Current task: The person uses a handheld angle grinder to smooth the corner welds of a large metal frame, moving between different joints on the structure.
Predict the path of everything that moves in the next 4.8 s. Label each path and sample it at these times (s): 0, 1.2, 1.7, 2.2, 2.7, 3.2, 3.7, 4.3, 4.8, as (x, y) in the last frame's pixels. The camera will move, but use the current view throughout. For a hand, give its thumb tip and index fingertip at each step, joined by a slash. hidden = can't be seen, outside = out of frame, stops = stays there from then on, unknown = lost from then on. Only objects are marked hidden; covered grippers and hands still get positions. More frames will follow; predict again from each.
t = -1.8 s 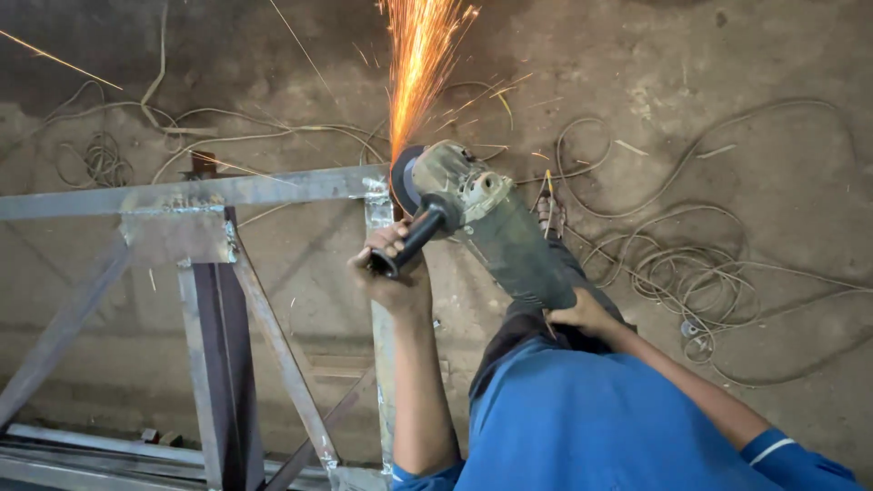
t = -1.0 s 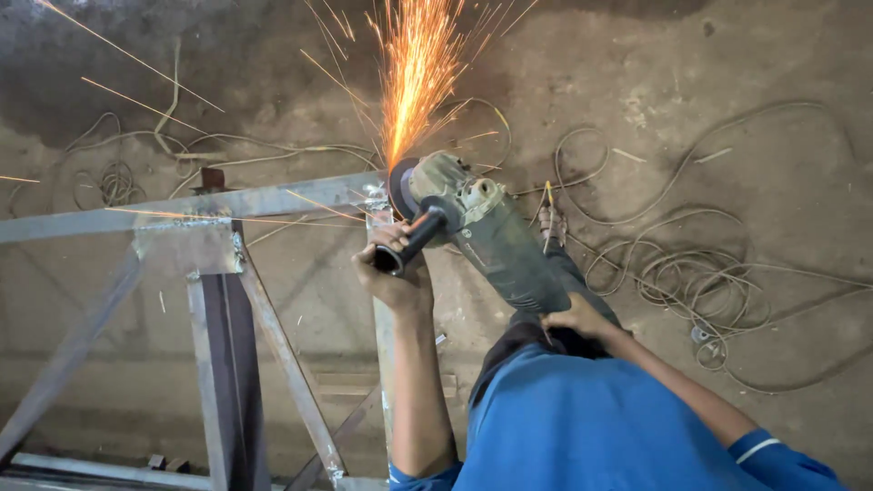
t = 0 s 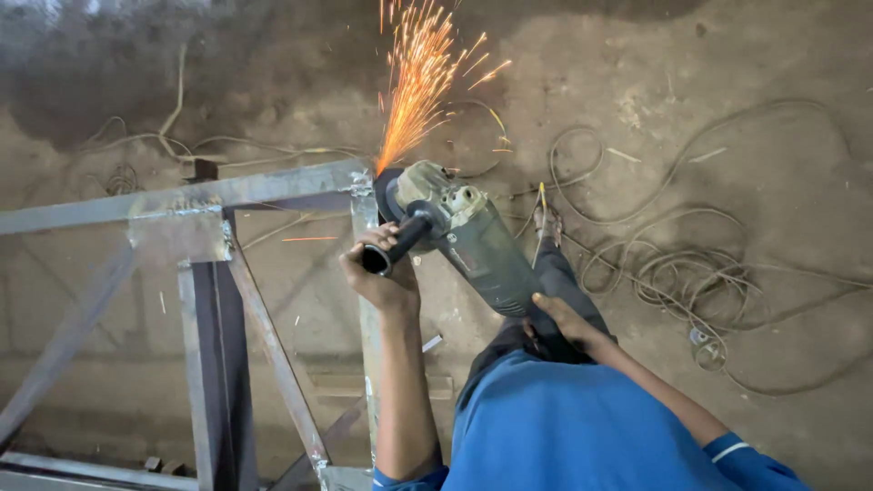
gray-green angle grinder: (473, 241) (486, 222) (490, 203) (488, 204) (489, 215) (488, 213) (485, 196) (483, 208) (484, 209)
left hand: (352, 249)/(380, 249) (370, 237)/(392, 227) (373, 254)/(400, 240) (372, 255)/(395, 249) (369, 250)/(391, 244) (370, 249)/(396, 244) (368, 221)/(390, 228) (370, 225)/(391, 230) (368, 229)/(388, 236)
right hand: (537, 295)/(529, 324) (560, 264)/(555, 292) (575, 244)/(573, 265) (571, 252)/(573, 269) (564, 259)/(565, 277) (565, 259)/(562, 274) (563, 246)/(563, 268) (564, 251)/(562, 276) (560, 259)/(557, 277)

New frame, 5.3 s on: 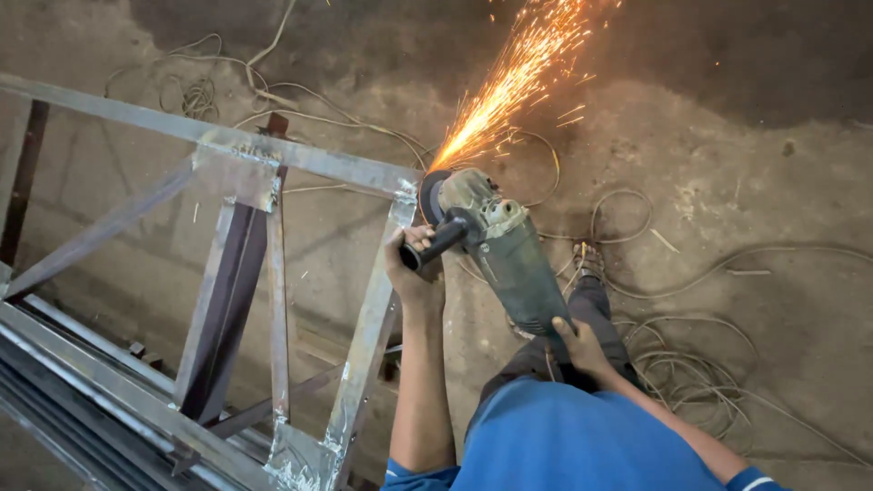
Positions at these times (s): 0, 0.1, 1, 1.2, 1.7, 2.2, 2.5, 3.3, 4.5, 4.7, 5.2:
gray-green angle grinder: (505, 252) (506, 254) (505, 253) (505, 255) (501, 256) (502, 258) (502, 259) (503, 270) (502, 268) (503, 265) (503, 255)
left hand: (397, 234)/(411, 248) (398, 233)/(413, 247) (395, 238)/(410, 251) (397, 235)/(412, 249) (395, 236)/(411, 251) (396, 237)/(411, 252) (398, 239)/(414, 254) (401, 255)/(417, 268) (395, 261)/(412, 273) (389, 266)/(410, 280) (397, 248)/(414, 259)

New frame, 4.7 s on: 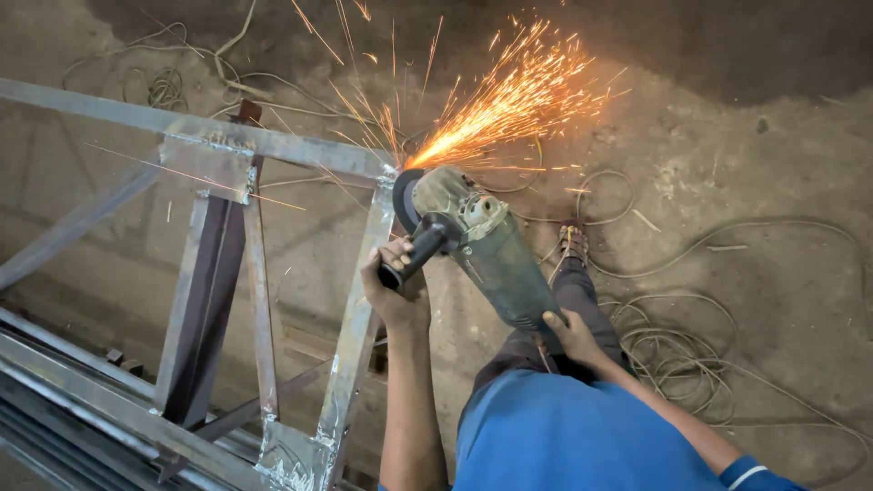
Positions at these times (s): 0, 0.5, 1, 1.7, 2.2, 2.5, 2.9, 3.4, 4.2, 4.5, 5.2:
gray-green angle grinder: (488, 247) (488, 237) (493, 228) (497, 221) (497, 220) (498, 223) (495, 222) (497, 229) (497, 239) (491, 242) (486, 246)
left hand: (371, 253)/(393, 267) (377, 234)/(396, 245) (375, 227)/(392, 237) (388, 207)/(403, 213) (389, 200)/(406, 206) (389, 203)/(405, 212) (384, 208)/(398, 216) (400, 198)/(412, 206) (401, 216)/(416, 223) (403, 220)/(422, 221) (405, 219)/(426, 226)
right hand: (548, 315)/(538, 327) (548, 306)/(538, 320) (554, 298)/(549, 309) (555, 289)/(548, 311) (556, 287)/(548, 309) (555, 290)/(546, 312) (554, 292)/(547, 313) (555, 291)/(544, 316) (559, 298)/(546, 325) stops

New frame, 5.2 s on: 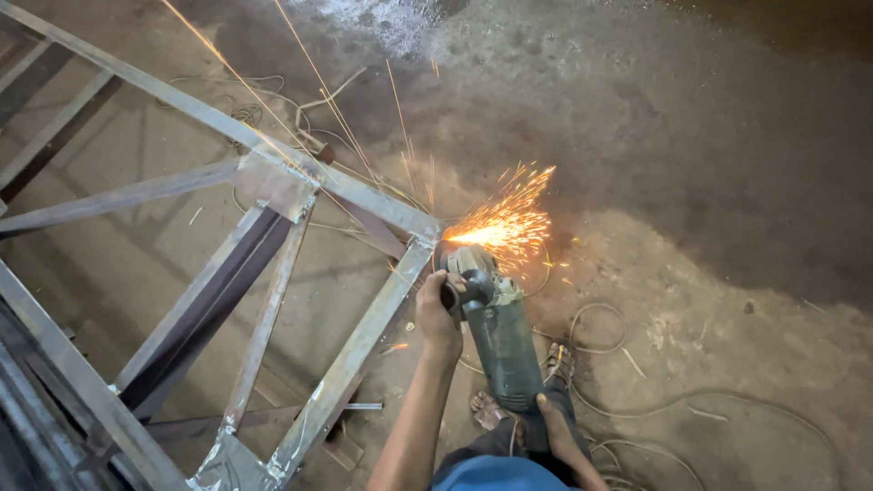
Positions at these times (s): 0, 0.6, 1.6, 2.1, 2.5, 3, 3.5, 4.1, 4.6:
left hand: (438, 272)/(453, 284) (432, 271)/(447, 281) (421, 272)/(431, 289) (424, 272)/(435, 288) (426, 270)/(436, 284) (427, 272)/(438, 285) (422, 282)/(434, 295) stops

